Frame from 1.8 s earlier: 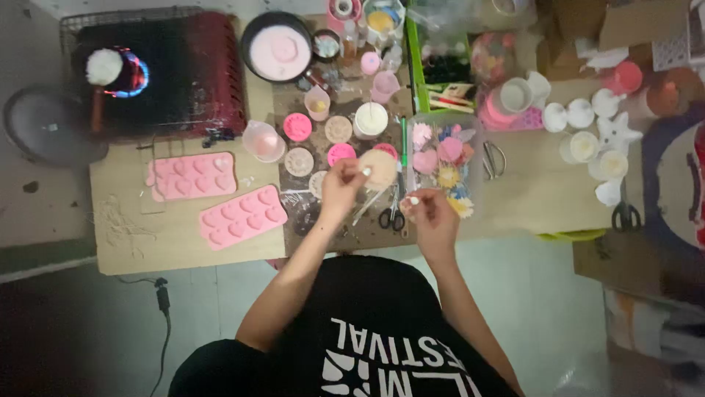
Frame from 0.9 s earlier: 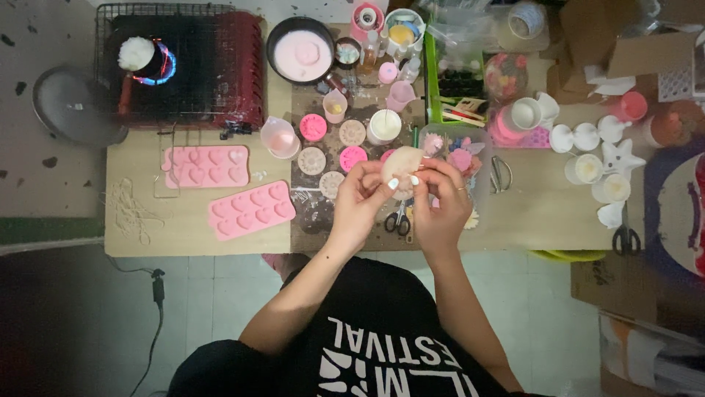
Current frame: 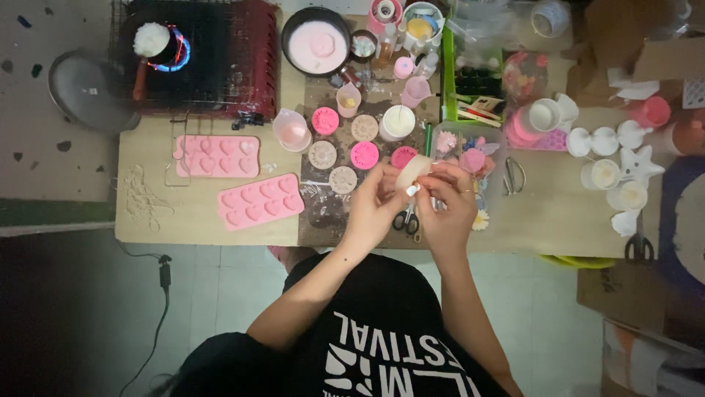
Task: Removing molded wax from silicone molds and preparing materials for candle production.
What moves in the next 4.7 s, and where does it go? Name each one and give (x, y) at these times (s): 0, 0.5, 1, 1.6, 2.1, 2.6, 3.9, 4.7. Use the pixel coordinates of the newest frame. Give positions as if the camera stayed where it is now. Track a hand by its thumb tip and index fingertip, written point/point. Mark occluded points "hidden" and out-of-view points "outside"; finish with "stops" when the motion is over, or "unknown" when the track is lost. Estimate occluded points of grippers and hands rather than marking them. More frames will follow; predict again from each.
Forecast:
beige round silicone flower mold: (413, 174) (413, 174) (419, 181) (383, 188) (378, 199) (368, 188) stops
left hand: (409, 191)/(405, 177) (405, 187)/(400, 175) (387, 186)/(391, 171) (367, 192)/(368, 187) (364, 209)/(368, 207) (306, 232)/(309, 239) (347, 161)/(341, 146) (405, 178)/(412, 163)
right hand: (419, 186)/(420, 179) (419, 187)/(418, 178) (475, 198)/(475, 192) (399, 197)/(401, 188) (388, 200)/(392, 196) (362, 204)/(362, 200) (364, 212)/(363, 206) (413, 227)/(411, 219)

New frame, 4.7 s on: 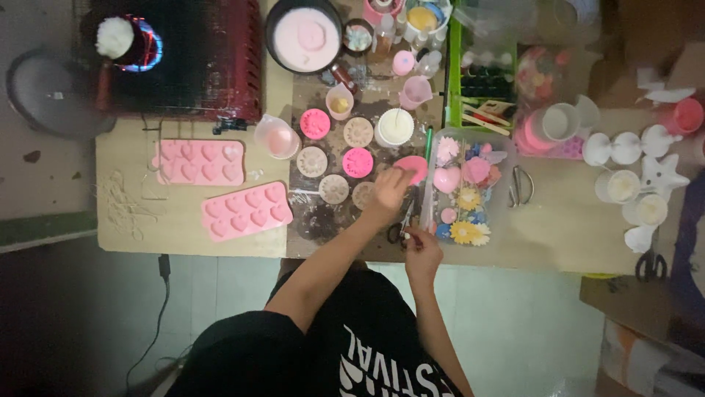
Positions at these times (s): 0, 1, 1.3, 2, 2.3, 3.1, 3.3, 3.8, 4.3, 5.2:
hot pink round silicone flower mold: (411, 169) (346, 187) (297, 202) (290, 204) (286, 206) (300, 207) (299, 209) (304, 203) (348, 193) (389, 240)
thin wooden stick: hidden hidden hidden hidden hidden hidden hidden hidden (373, 285) (458, 263)
left hand: (404, 187)/(412, 171) (330, 189)/(327, 180) (281, 206)/(283, 200) (274, 209)/(277, 204) (272, 209)/(275, 204) (282, 214)/(283, 209) (281, 214)/(280, 208) (286, 209)/(286, 202) (325, 201)/(319, 183) (362, 234)/(361, 210)
right hand: (411, 238)/(408, 230) (410, 206)/(409, 203) (341, 227)/(344, 225) (377, 223)/(377, 216) (396, 215)/(398, 211) (377, 212)/(374, 208) (378, 210)/(376, 206) (382, 208)/(376, 200) (373, 288)/(380, 262) (425, 253)/(435, 247)

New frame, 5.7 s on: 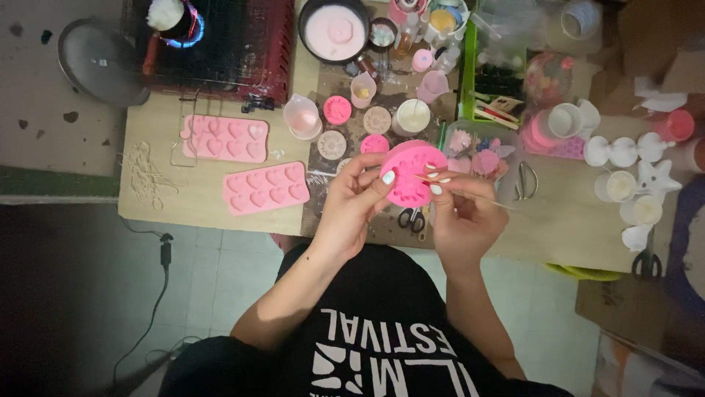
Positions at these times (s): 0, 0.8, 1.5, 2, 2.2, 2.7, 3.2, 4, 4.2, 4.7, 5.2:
hot pink round silicone flower mold: (414, 173) (406, 162) (413, 166) (414, 167) (413, 162) (457, 155) (443, 160) (424, 171) (424, 171) (392, 191) (406, 159)
thin wooden stick: (471, 193) (440, 176) (450, 177) (466, 188) (471, 191) hidden hidden (451, 179) (450, 180) hidden hidden
left hand: (389, 177)/(391, 159) (382, 168)/(382, 152) (396, 172)/(397, 159) (397, 169)/(395, 159) (391, 165)/(391, 154) (378, 115)/(408, 111) (396, 135)/(407, 132) (410, 171)/(417, 164) (409, 169)/(415, 165) (381, 195)/(384, 191) (330, 202)/(339, 200)
right hand: (437, 185)/(447, 181) (411, 186)/(443, 162) (418, 189)/(454, 162) (451, 196)/(469, 187) (474, 199)/(463, 191) (472, 180)/(483, 169) (464, 173)/(462, 167) (446, 174)/(444, 171) (441, 174)/(443, 171) (403, 198)/(401, 195) (417, 166)/(421, 158)

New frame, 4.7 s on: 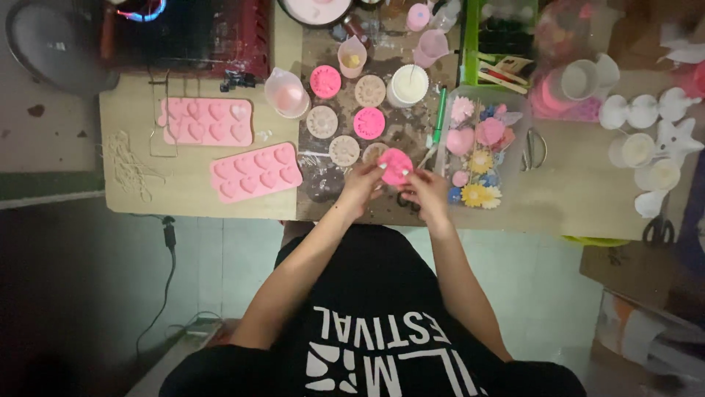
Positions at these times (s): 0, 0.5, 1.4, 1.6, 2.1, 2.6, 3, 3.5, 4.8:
hot pink round silicone flower mold: (394, 167) (410, 132) (402, 127) stops
hot pink round silicone flower mold: (369, 122) (369, 122) (369, 122) (369, 122) (369, 122) (369, 122) (369, 122) (352, 111) (360, 98)
left hand: (383, 172)/(386, 167) (328, 181)/(338, 177) (241, 173)/(229, 157) (230, 192)/(228, 180) (253, 182)/(254, 175) (255, 186)/(256, 181) (317, 160)/(314, 152) (353, 121)/(346, 107) (351, 102)/(342, 97)
right hand: (406, 175)/(404, 171) (422, 139)/(426, 129) (363, 189)/(365, 183) (358, 180)/(361, 175) (355, 176)/(359, 173) (360, 183)/(362, 178) (376, 187)/(376, 183) (408, 195)/(406, 189) (421, 201)/(426, 200)

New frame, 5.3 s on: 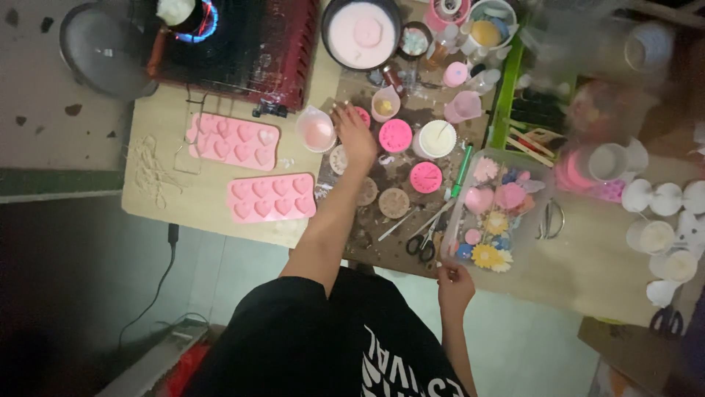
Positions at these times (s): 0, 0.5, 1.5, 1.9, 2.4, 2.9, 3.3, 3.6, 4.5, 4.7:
hot pink round silicone flower mold: (360, 117) (386, 143) (403, 146) stops
beige round silicone flower mold: (337, 160) (337, 160) (361, 143) (384, 162) (428, 220) stops
left hand: (359, 123)/(346, 102) (399, 154)/(363, 128) (362, 167)/(366, 150) (373, 168)/(364, 160) (408, 235)/(410, 216) (415, 248)/(416, 224) (421, 250)/(417, 228) (407, 229)/(409, 213) (410, 247)/(406, 225) (417, 255)/(411, 233)
right hand: (442, 267)/(444, 265) (443, 264)/(448, 262) (444, 263)/(448, 260) (443, 250)/(444, 246) (447, 254)/(455, 252) (447, 255)/(454, 253) (444, 251)/(452, 249) (463, 259)/(476, 264) (435, 253)/(485, 247) (436, 247)/(481, 247)

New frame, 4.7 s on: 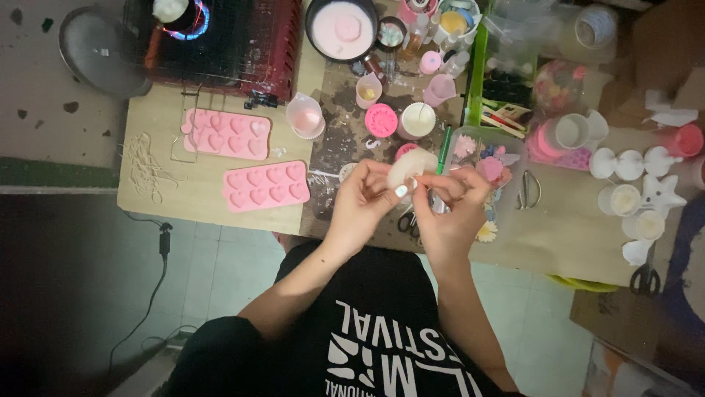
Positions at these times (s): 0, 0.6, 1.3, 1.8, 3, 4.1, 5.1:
beige round silicone flower mold: (412, 171) (408, 175) (401, 175) (388, 189) (365, 149) (378, 153) (378, 153)
left hand: (402, 191)/(395, 174) (399, 187)/(391, 174) (394, 186)/(389, 173) (374, 190)/(372, 185) (377, 155)/(373, 141) (254, 237)/(249, 236) (258, 195)/(252, 191)
right hand: (418, 184)/(455, 175) (415, 184)/(448, 172) (406, 180)/(434, 174) (392, 193)/(409, 180) (417, 212)/(417, 211) (332, 184)/(333, 180) (341, 195)/(338, 187)

